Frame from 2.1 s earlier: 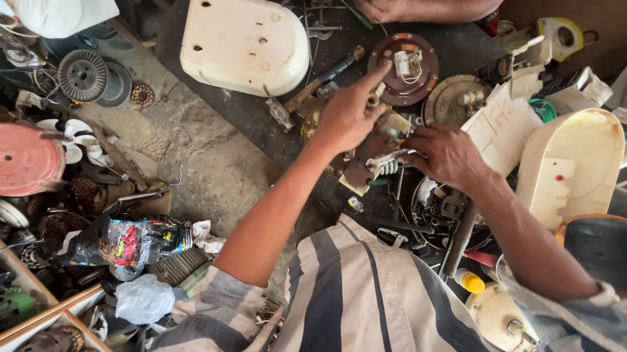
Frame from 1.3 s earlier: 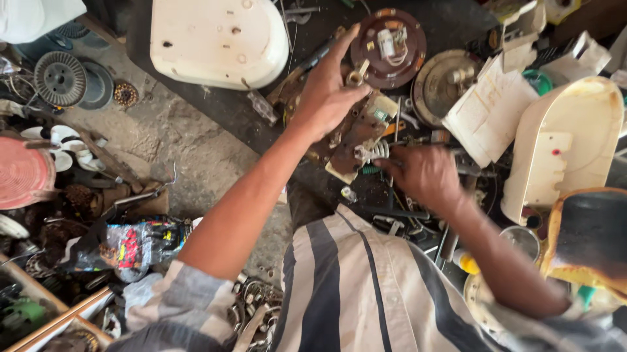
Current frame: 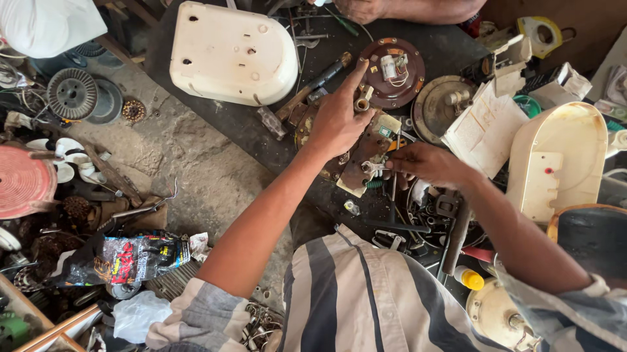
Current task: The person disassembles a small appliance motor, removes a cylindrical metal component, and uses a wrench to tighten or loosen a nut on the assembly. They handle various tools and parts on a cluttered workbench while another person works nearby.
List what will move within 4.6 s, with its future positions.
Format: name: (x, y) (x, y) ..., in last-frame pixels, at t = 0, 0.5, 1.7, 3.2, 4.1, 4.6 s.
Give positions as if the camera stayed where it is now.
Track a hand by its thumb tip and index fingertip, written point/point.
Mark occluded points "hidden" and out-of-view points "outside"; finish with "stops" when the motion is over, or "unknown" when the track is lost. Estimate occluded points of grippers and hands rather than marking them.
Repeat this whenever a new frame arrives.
steel cylindrical tank with rusty flange and pipes: (355, 147) (357, 147) (355, 153) (355, 151) (344, 146) (318, 161)
large silver open-ended spanner: (378, 168) (380, 169) (378, 189) (377, 178) (428, 198) (428, 192)
left hand: (376, 112)/(363, 57) (379, 112)/(366, 62) (376, 120)/(364, 67) (390, 120)/(371, 55) (362, 121)/(367, 66) (303, 164)/(311, 117)
right hand: (388, 164)/(389, 175) (388, 170)/(387, 186) (382, 196)/(376, 211) (388, 180)/(385, 187) (426, 201)/(426, 205) (420, 199)/(424, 182)

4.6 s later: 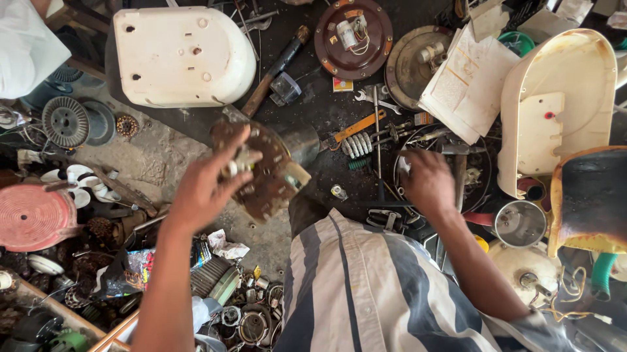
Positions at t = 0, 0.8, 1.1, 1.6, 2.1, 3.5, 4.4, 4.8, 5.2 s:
steel cylindrical tank with rusty flange and pipes: (269, 166) (262, 178) (262, 175) (268, 175) (292, 160) (294, 119) (289, 115) (290, 117) (287, 121)
large silver open-ended spanner: (406, 166) (416, 164) (416, 164) (416, 164) (416, 164) (416, 164) (416, 164) (416, 164) (424, 158)
coiled heating element: (357, 146) (372, 187) (365, 192) (367, 173) (373, 155) stops
left hand: (255, 171)/(250, 123) (240, 240)/(228, 209) (237, 230)/(227, 200) (262, 200)/(255, 172) (315, 186)/(291, 132) (297, 106)/(304, 62) (295, 103)/(294, 44) (279, 96)/(294, 45) (277, 82)/(291, 50)
right hand: (402, 172)/(405, 153) (382, 196)/(362, 187) (372, 205)/(355, 194) (381, 186)/(358, 175) (352, 179)/(347, 159) (370, 230)/(374, 225) (405, 197)/(412, 188) (425, 180)/(426, 172) (420, 183)/(428, 176)

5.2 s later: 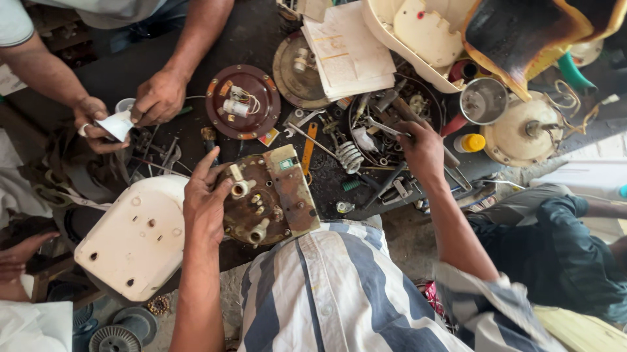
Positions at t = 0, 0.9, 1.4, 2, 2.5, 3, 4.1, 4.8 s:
steel cylindrical tank with rusty flange and pipes: (266, 198) (291, 208) (285, 208) (296, 205) (279, 207) (255, 195) (262, 196) (315, 192)
large silver open-ended spanner: (385, 128) (236, 140) (223, 175) (217, 171) (225, 148) (213, 131) (214, 143) (279, 170)
left hand: (232, 181)/(218, 150) (274, 206)/(241, 167) (283, 210)/(237, 169) (281, 201)/(242, 163) (252, 195)/(220, 154) (217, 175)/(207, 142) (220, 182)/(199, 147) (299, 199)/(249, 177)
right hand: (400, 137)/(400, 127) (281, 159)/(278, 149) (299, 161)/(295, 159) (254, 164)/(237, 150) (437, 117)/(436, 89) (301, 213)/(295, 173) (310, 201)/(303, 172) (350, 175)/(340, 157)

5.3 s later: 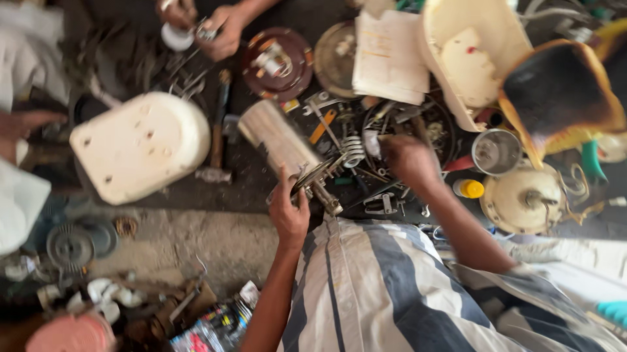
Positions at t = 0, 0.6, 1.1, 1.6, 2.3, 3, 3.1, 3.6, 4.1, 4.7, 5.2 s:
steel cylindrical tank with rusty flange and pipes: (286, 149) (279, 150) (281, 148) (278, 151) (279, 151) (274, 156) stops
large silver open-ended spanner: (333, 163) (329, 177) (332, 175) (328, 176) (328, 177) (322, 181) stops
small silver spanner: hidden hidden hidden hidden hidden (331, 226) (303, 245) (301, 211) (274, 229) (338, 205) (328, 203)
left hand: (302, 188)/(281, 163) (297, 189)/(294, 178) (285, 195)/(291, 182) (276, 199)/(286, 179) (281, 211)/(296, 204) (270, 213)/(283, 215) (272, 212)/(288, 199) (268, 214)/(278, 176) (267, 214)/(280, 172) (270, 214)/(284, 171) (276, 206)/(289, 170)
right hand: (391, 156)/(383, 144) (426, 169)/(415, 160) (425, 168)/(417, 156) (407, 166)/(404, 163) (407, 167)/(401, 163) (333, 237)/(332, 236) (303, 244)/(303, 234) (283, 228)/(303, 209) (275, 246)/(272, 218) (343, 197)/(334, 200) (342, 195)/(335, 202)

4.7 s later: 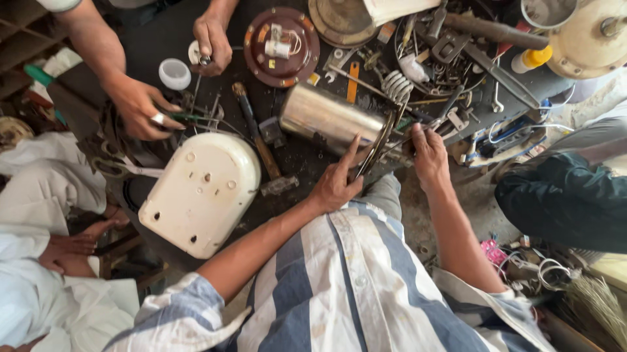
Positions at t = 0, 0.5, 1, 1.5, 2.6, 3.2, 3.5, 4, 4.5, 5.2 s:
small silver spanner: (415, 137) (405, 140) (392, 182) (374, 181) (374, 181) (401, 130) (406, 153) (374, 182) (378, 180) (402, 182)
left hand: (359, 179)/(352, 130) (361, 169)/(356, 126) (360, 169)/(354, 125) (359, 167)/(353, 126) (361, 166)/(349, 125) (361, 170)/(352, 127) (362, 168)/(349, 126) stops
right hand: (417, 125)/(407, 136) (417, 123)/(410, 136) (380, 189)/(385, 182) (369, 194)/(371, 188) (369, 193)/(369, 185) (401, 118)/(402, 138) (414, 141)/(407, 151) (369, 196)/(370, 186) (373, 189)/(375, 180) (387, 172)/(386, 172)

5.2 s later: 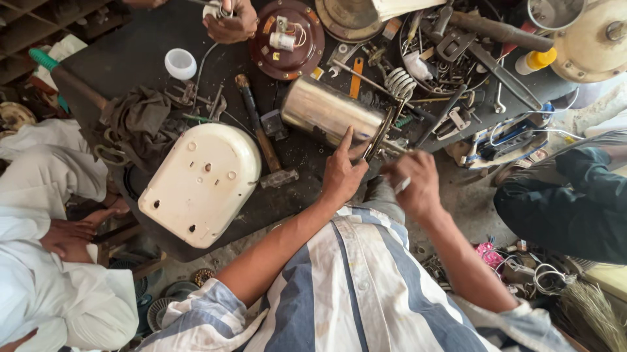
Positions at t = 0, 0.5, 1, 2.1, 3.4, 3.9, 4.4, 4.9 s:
small silver spanner: (400, 180) (413, 118) (379, 176) (377, 173) (373, 175) (390, 163) (420, 157) (411, 166)
right hand: (386, 170)/(384, 169) (408, 116)/(400, 133) (374, 191)/(373, 186) (376, 192)/(374, 185) (368, 190)/(367, 182) (374, 173)/(381, 169) (404, 152)/(398, 157) (399, 153)/(393, 158)

